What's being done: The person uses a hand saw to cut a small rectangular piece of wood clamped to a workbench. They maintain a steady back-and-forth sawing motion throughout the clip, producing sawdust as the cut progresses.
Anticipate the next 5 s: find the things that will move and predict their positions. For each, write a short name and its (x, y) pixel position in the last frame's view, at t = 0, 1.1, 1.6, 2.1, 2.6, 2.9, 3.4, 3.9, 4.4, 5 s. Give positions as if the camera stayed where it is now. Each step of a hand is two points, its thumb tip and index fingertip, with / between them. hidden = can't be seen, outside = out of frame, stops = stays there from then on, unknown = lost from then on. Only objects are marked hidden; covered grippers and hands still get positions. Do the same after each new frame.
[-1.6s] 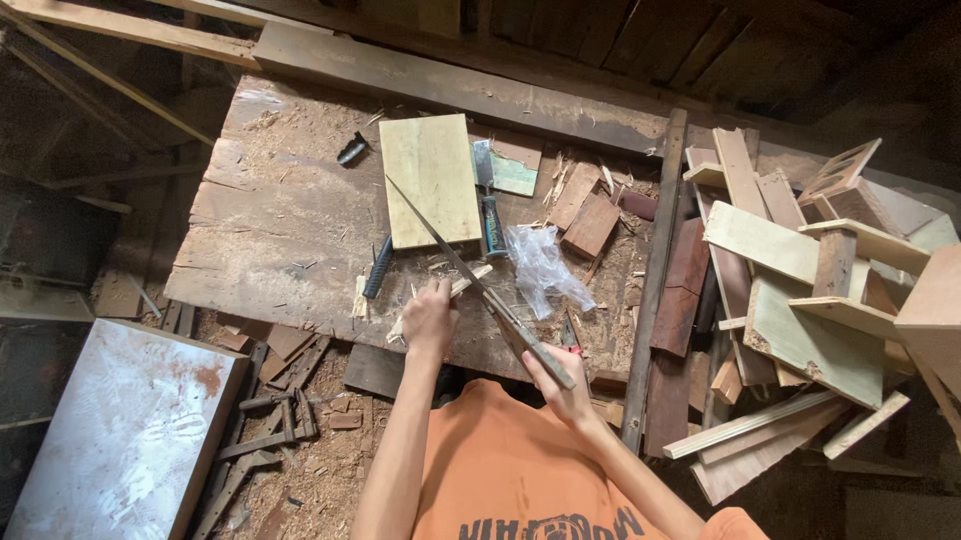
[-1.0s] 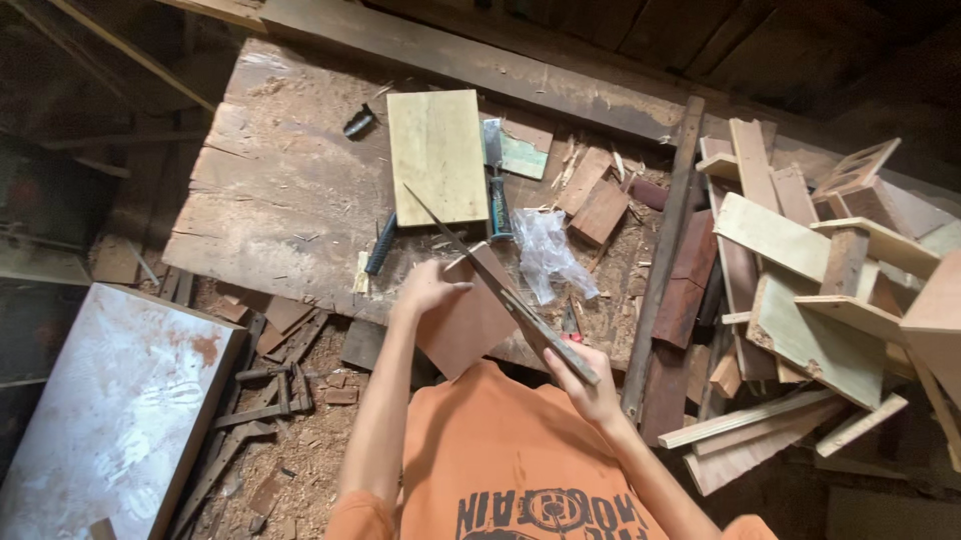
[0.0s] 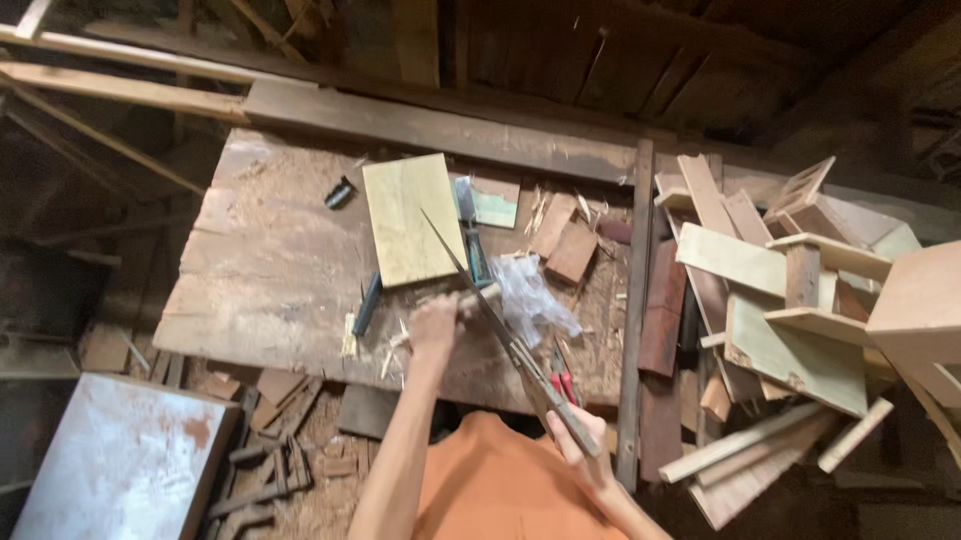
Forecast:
hand saw: (508, 339) (499, 318) (515, 346) (515, 351) (514, 344) (498, 309) (498, 311) (502, 320) (505, 326) (510, 335)
right hand: (553, 414)/(553, 427) (534, 393)/(537, 410) (546, 425)/(547, 442) (552, 431)/(549, 444) (556, 425)/(552, 436) (533, 387)/(537, 407) (531, 386)/(534, 407) (543, 402)/(541, 411) (545, 403)/(539, 389) (552, 415)/(550, 431)

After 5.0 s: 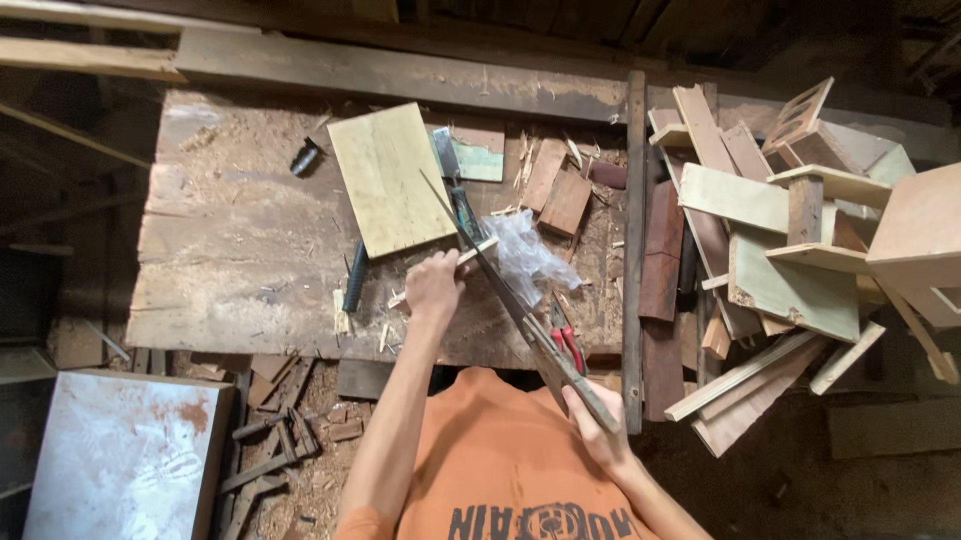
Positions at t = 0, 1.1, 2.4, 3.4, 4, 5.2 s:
hand saw: (514, 307) (500, 287) (513, 304) (517, 306) (511, 300) (499, 286)
right hand: (565, 386)/(563, 401) (551, 359)/(550, 375) (565, 386)/(563, 400) (571, 391)/(568, 403) (566, 382)/(559, 385) (543, 361)/(538, 368)

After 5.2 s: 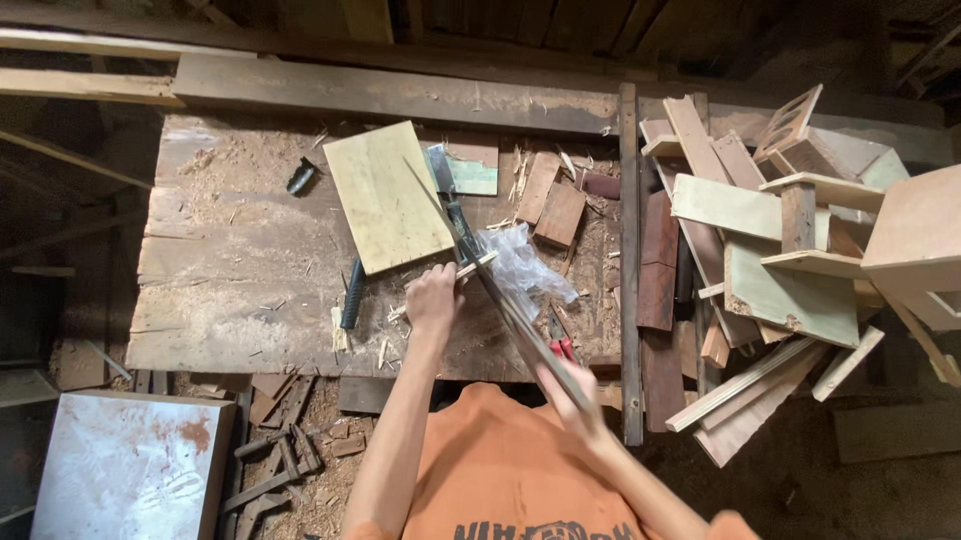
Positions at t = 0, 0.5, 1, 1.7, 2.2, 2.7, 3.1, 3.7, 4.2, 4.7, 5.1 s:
hand saw: (497, 295) (500, 298) (499, 298) (511, 315) (520, 329) (519, 329) (508, 315) (512, 322) (510, 316) (502, 306) (486, 276)
right hand: (542, 369)/(537, 376) (555, 381)/(549, 381) (551, 377)/(543, 379) (562, 395)/(559, 408) (574, 411)/(566, 421) (575, 412)/(563, 387) (559, 394)/(553, 386) (569, 405)/(564, 414) (567, 398)/(556, 387) (555, 386)/(546, 389) (537, 358)/(537, 372)

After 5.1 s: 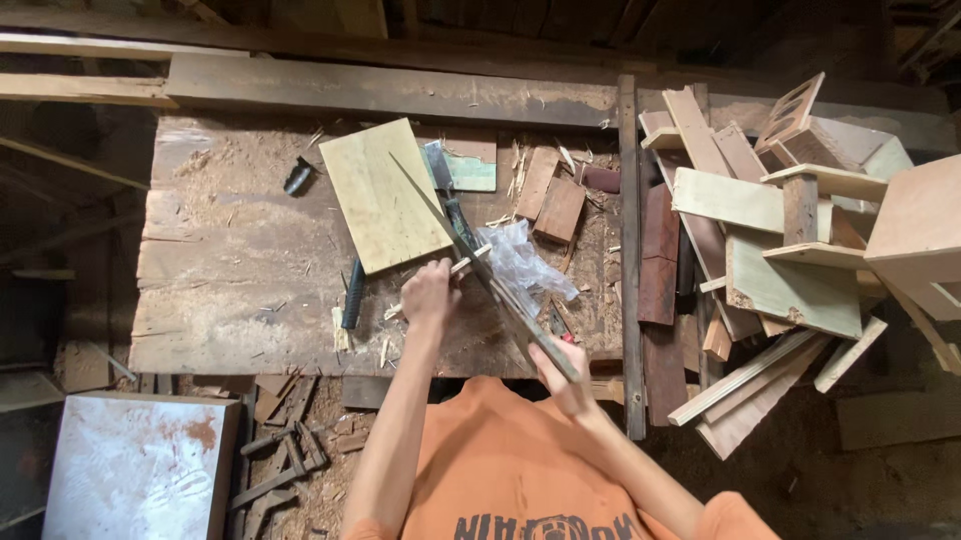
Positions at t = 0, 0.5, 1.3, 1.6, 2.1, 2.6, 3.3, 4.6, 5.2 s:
hand saw: (483, 276) (486, 280) (514, 320) (496, 293) (494, 296) (490, 293) (516, 321) (496, 296) (512, 320)
right hand: (536, 357)/(536, 371) (541, 358)/(542, 372) (571, 394)/(566, 397) (547, 367)/(543, 368) (549, 369)/(541, 360) (551, 373)/(549, 374) (582, 403)/(579, 409) (554, 375)/(557, 387) (576, 398)/(571, 400)

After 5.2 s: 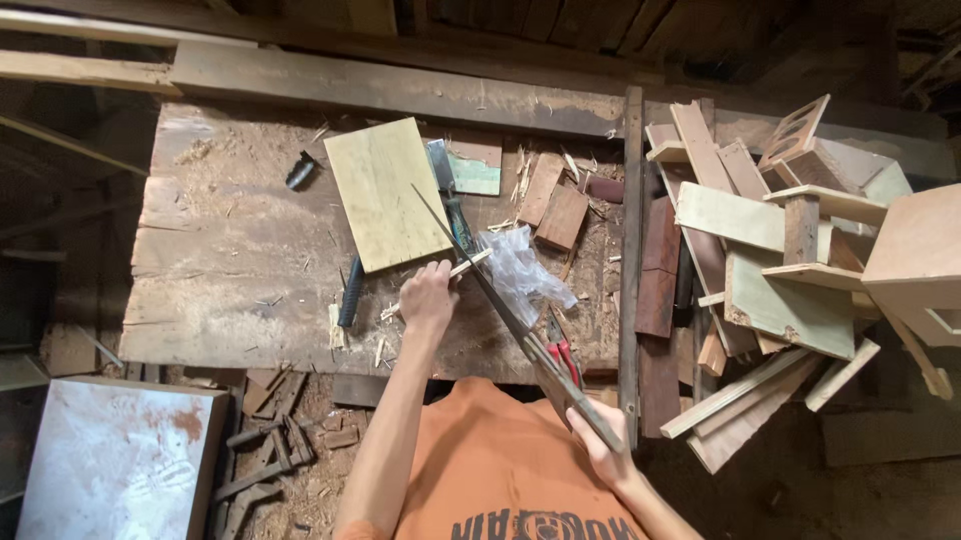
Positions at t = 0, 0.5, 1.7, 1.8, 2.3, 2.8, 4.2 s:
hand saw: (514, 327) (517, 328) (492, 293) (484, 278) (480, 276) (486, 282) (498, 310)
right hand: (574, 408)/(569, 409) (574, 408)/(566, 404) (547, 367)/(554, 383) (534, 351)/(538, 363) (531, 346)/(535, 362) (537, 355)/(540, 368) (559, 388)/(561, 402)

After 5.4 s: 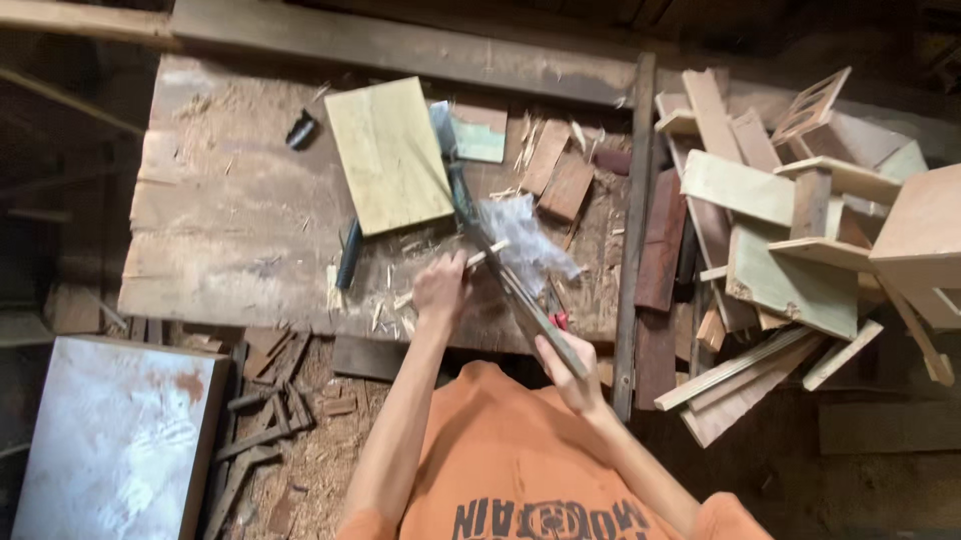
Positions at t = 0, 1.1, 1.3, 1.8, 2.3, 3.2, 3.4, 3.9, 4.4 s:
hand saw: (497, 270) (513, 305) (503, 288) (502, 291) (503, 291) (514, 305) (494, 269) (488, 259) (486, 264)
left hand: (464, 286)/(458, 269) (461, 282)/(455, 265) (462, 290)/(457, 269) (456, 281)/(456, 269) (459, 287)/(459, 267) (459, 284)/(456, 266) (452, 267)/(454, 256) (456, 273)/(456, 264) (452, 280)/(451, 251)
right hand: (544, 344)/(547, 362) (562, 386)/(564, 400) (560, 368)/(556, 372) (553, 368)/(547, 362) (553, 366)/(550, 366) (572, 389)/(568, 398) (544, 351)/(543, 363) (536, 339)/(540, 357) (535, 344)/(537, 359)

